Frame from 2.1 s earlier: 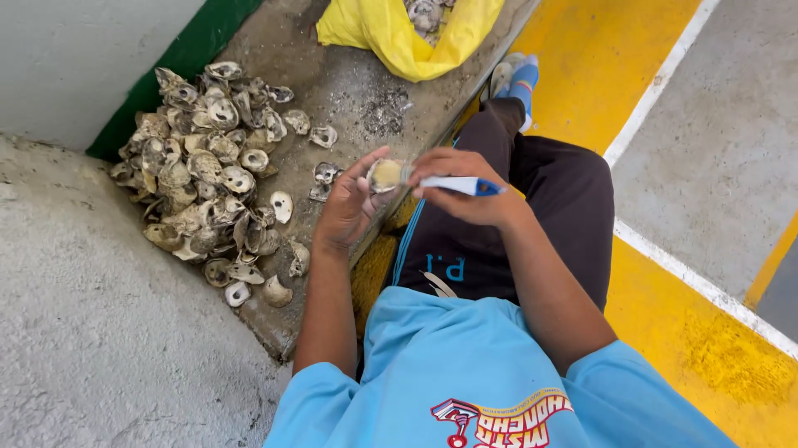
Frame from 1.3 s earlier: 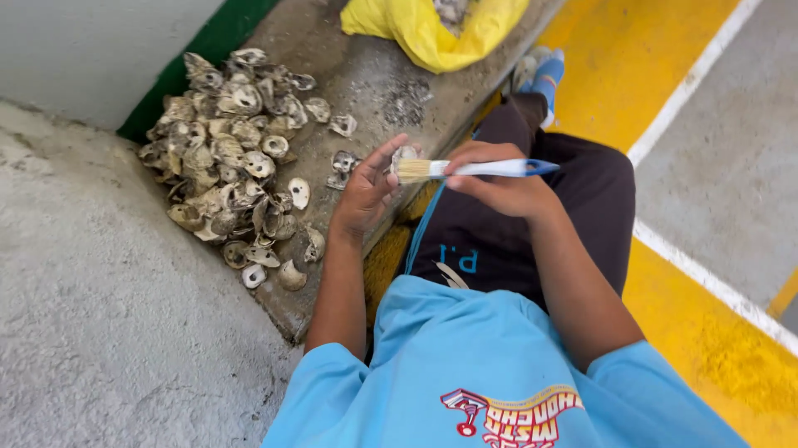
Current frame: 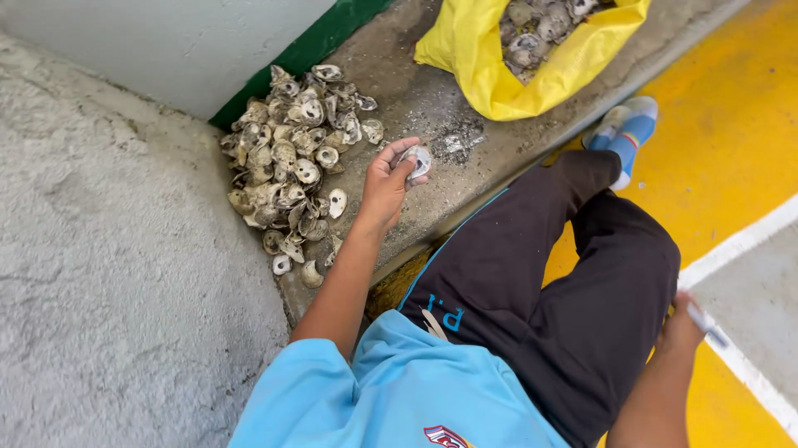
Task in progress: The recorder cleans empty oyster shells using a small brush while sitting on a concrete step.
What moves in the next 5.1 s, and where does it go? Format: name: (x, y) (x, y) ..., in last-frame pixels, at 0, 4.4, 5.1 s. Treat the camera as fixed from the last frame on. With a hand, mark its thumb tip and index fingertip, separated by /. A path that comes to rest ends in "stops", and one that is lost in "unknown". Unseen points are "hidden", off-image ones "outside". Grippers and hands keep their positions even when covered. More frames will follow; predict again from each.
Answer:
small round gray oyster shell: (415, 162) (399, 190) (399, 190)
left hand: (415, 158)/(419, 140) (374, 188)/(343, 165) (392, 199)/(375, 176)

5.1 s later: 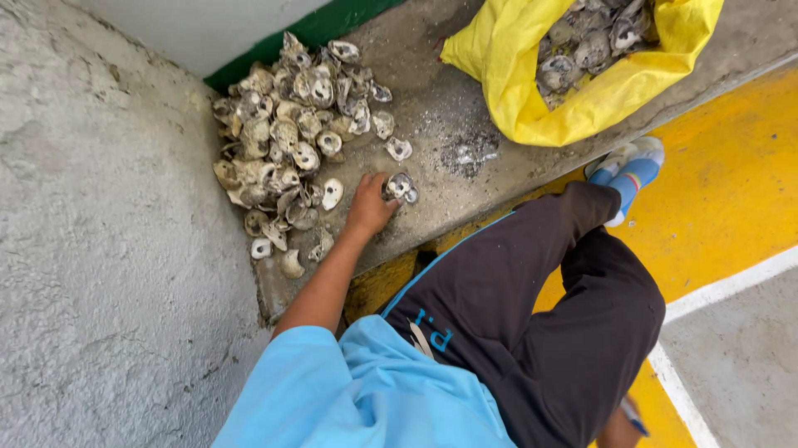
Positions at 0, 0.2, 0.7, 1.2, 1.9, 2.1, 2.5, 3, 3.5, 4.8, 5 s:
small paintbrush with white and blue handle: hidden (705, 379) (513, 251) (474, 225) (496, 224) (504, 210) (450, 230) (479, 221) (452, 244) (464, 242) (487, 243)
dark and white oyster shell: (398, 185) (399, 179) (428, 195) (404, 201) (432, 222) (434, 190) (388, 205) (414, 209) (399, 205) (408, 207) (413, 212)
left hand: (397, 201)/(386, 171) (404, 195)/(386, 167) (433, 208)/(429, 180) (408, 208)/(405, 182) (440, 233)/(433, 200) (451, 205)/(449, 167) (415, 219)/(419, 177) (401, 203)/(431, 186) (373, 201)/(410, 179) (382, 202)/(422, 190) (383, 205)/(420, 193)

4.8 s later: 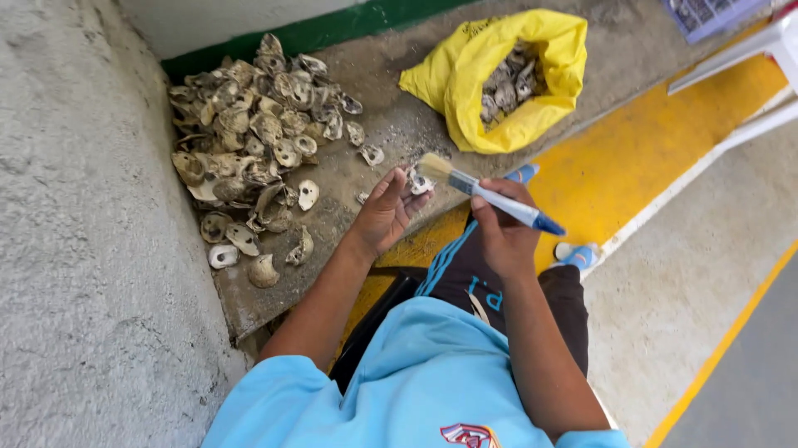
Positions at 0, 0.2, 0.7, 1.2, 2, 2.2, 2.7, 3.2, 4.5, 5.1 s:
small paintbrush with white and blue handle: (489, 195) (499, 199) (492, 204) (485, 196) (492, 192) (499, 191) (506, 193) (497, 200) (494, 197) (487, 196)
dark and white oyster shell: (419, 180) (425, 185) (421, 184) (420, 178) (427, 189) (429, 188) (430, 190) (425, 192) (407, 189) (378, 178)
left hand: (398, 174)/(422, 172) (401, 176)/(420, 174) (406, 180)/(419, 170) (404, 176)/(424, 168) (415, 180)/(431, 175) (415, 184)/(434, 178) (414, 181)/(432, 179) (410, 183)/(427, 179) (402, 182)/(412, 178) (373, 174)/(383, 176)

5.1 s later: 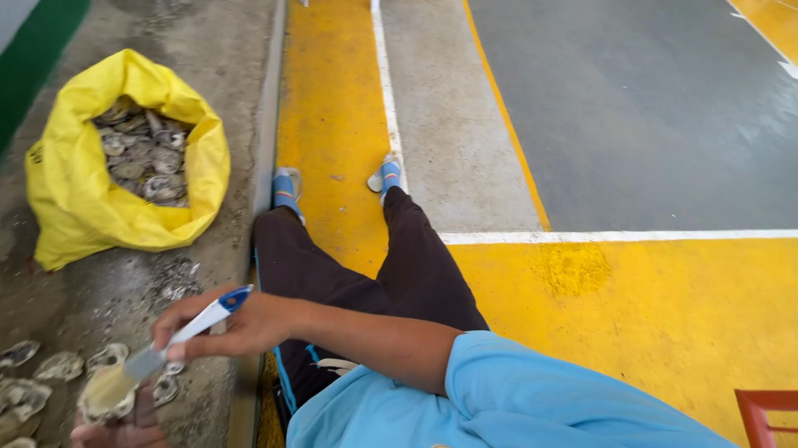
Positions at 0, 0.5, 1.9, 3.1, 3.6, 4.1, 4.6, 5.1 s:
small paintbrush with white and blue handle: (168, 347) (172, 344) (173, 351) (187, 340) (187, 363) (226, 315) (241, 315) (275, 236)
dark and white oyster shell: (107, 398) (107, 403) (115, 395) (148, 411) (143, 420) (150, 419) (232, 376) hidden
left hand: (90, 411)/(117, 383) (125, 384)/(120, 371) (89, 431)/(112, 373) (110, 442)/(138, 383) outside/(134, 391) (151, 441)/(149, 373) (173, 406)/(165, 367) (262, 381)/(255, 367)
right hand: (178, 355)/(165, 346) (181, 347)/(169, 339) (171, 360)/(166, 350) (179, 369)/(175, 359) (184, 381)/(184, 368) (215, 324)/(219, 316) (213, 341)/(230, 325) (256, 244)/(273, 239)

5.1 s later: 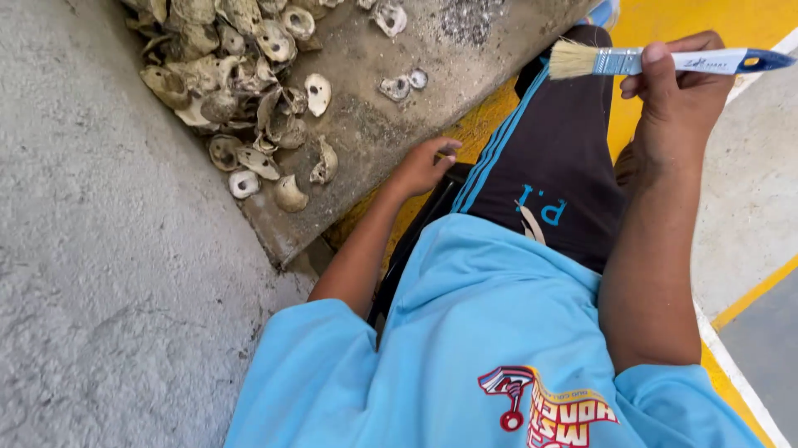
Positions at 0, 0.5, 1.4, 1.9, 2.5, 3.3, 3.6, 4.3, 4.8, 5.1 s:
small paintbrush with white and blue handle: (667, 61) (728, 81) (753, 156) (665, 131) outside outside outside outside outside outside
oval pale gray oyster shell: (395, 87) (395, 87) (421, 101) (390, 24) (480, 3) (440, 7) (443, 14) (445, 8) (441, 8) (436, 4)
left hand: (454, 156)/(459, 140) (436, 92)/(427, 61) (425, 111)/(411, 72) (412, 44)/(389, 23) (495, 21)/outside (461, 18)/outside (466, 19)/outside (463, 20)/outside (455, 17)/outside (462, 14)/outside
right hand: (643, 48)/(656, 61) (748, 76)/(737, 88) (786, 156)/(755, 165) (688, 122)/(670, 128) (617, 10)/outside outside outside outside outside outside

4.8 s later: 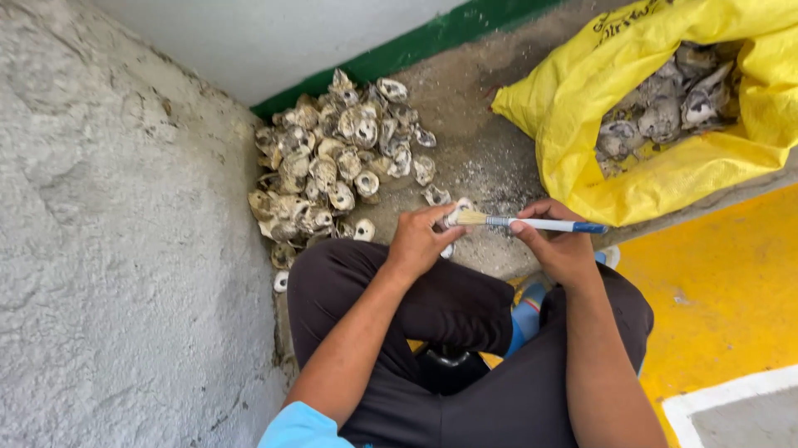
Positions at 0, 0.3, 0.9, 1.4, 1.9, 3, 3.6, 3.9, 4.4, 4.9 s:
small paintbrush with white and blue handle: (530, 223) (524, 215) (546, 201) (523, 206) (528, 196) (519, 177) (543, 199) (493, 213) (520, 232) (520, 209)
oval pale gray oyster shell: (456, 213) (452, 210) (459, 210) (439, 200) (434, 196) (445, 202) (449, 204) (448, 217) (442, 211) (437, 202)
left hand: (465, 225)/(454, 197) (471, 225)/(458, 196) (469, 227)/(460, 200) (439, 195)/(441, 191) (420, 181)/(441, 172) (446, 208)/(458, 187) (447, 212)/(463, 186) (437, 191)/(467, 191) (420, 186)/(453, 188) (416, 184)/(450, 185)
right hand: (516, 218)/(524, 211) (511, 214)/(523, 209) (526, 201)/(537, 197) (518, 214)/(519, 199) (511, 209)/(518, 197) (505, 216)/(517, 193) (493, 222)/(520, 198) (457, 224)/(469, 211) (454, 219)/(469, 213) (459, 217)/(471, 207)

